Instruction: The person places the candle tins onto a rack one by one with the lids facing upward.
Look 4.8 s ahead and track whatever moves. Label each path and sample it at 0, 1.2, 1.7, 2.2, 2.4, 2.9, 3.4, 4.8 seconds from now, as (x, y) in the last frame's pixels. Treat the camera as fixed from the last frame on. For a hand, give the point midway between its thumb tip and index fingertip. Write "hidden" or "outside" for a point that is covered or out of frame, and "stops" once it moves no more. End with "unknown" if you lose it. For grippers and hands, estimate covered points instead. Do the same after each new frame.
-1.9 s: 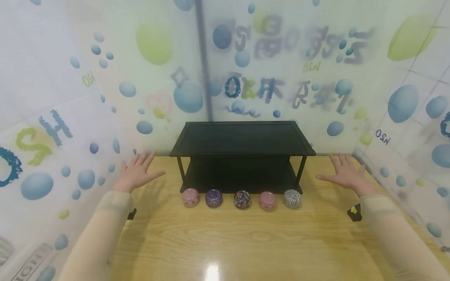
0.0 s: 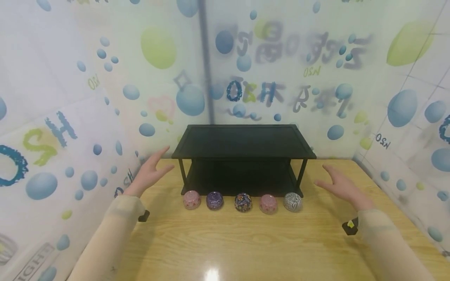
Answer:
left hand: (167, 155) (177, 152) stops
right hand: (316, 174) (298, 187) (295, 188) (291, 193) (291, 194) (289, 196) stops

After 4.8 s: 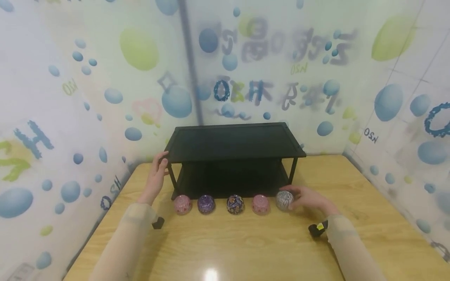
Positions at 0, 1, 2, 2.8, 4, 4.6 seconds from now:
silver-white patterned candle tin: (284, 201) (284, 191) (283, 189) (283, 186) (286, 184) (286, 183)
right hand: (281, 199) (281, 189) (280, 189) (279, 186) (281, 182) (282, 183)

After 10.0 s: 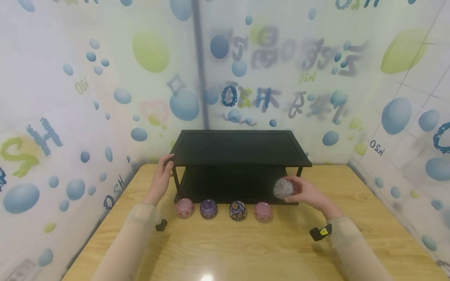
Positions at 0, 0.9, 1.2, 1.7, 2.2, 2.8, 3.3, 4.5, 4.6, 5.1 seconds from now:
silver-white patterned candle tin: (283, 189) (284, 188) (285, 188) (287, 188) (288, 187) (290, 183) (289, 180) (282, 167) (281, 165) (278, 159)
right hand: (280, 189) (280, 189) (281, 190) (282, 190) (282, 189) (285, 184) (284, 182) (277, 169) (276, 167) (272, 160)

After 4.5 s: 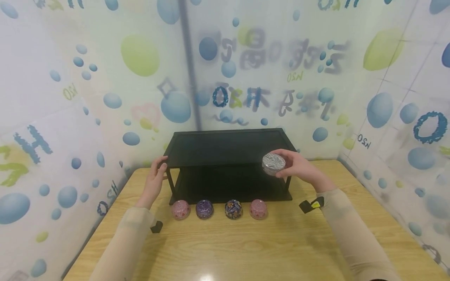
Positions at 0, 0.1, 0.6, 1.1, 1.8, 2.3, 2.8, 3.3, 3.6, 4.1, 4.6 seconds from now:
silver-white patterned candle tin: (274, 164) (273, 163) (270, 156) (263, 153) (252, 151) (246, 148) (237, 148) (230, 148) (225, 148) (215, 149) (208, 148)
right hand: (269, 166) (268, 164) (264, 158) (258, 155) (247, 152) (241, 150) (232, 150) (225, 149) (220, 149) (211, 151) (203, 150)

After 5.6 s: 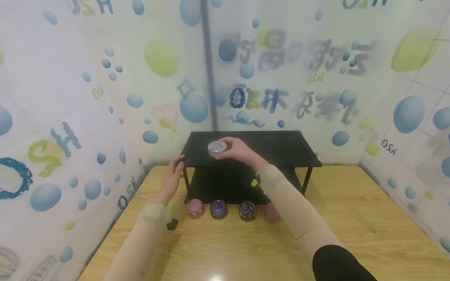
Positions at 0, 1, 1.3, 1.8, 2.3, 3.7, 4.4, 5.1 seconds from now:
silver-white patterned candle tin: (217, 149) (210, 148) (207, 149) (201, 151) (199, 152) stops
right hand: (213, 150) (205, 150) (203, 151) (197, 151) (195, 153) (194, 148) (202, 150) (218, 163)

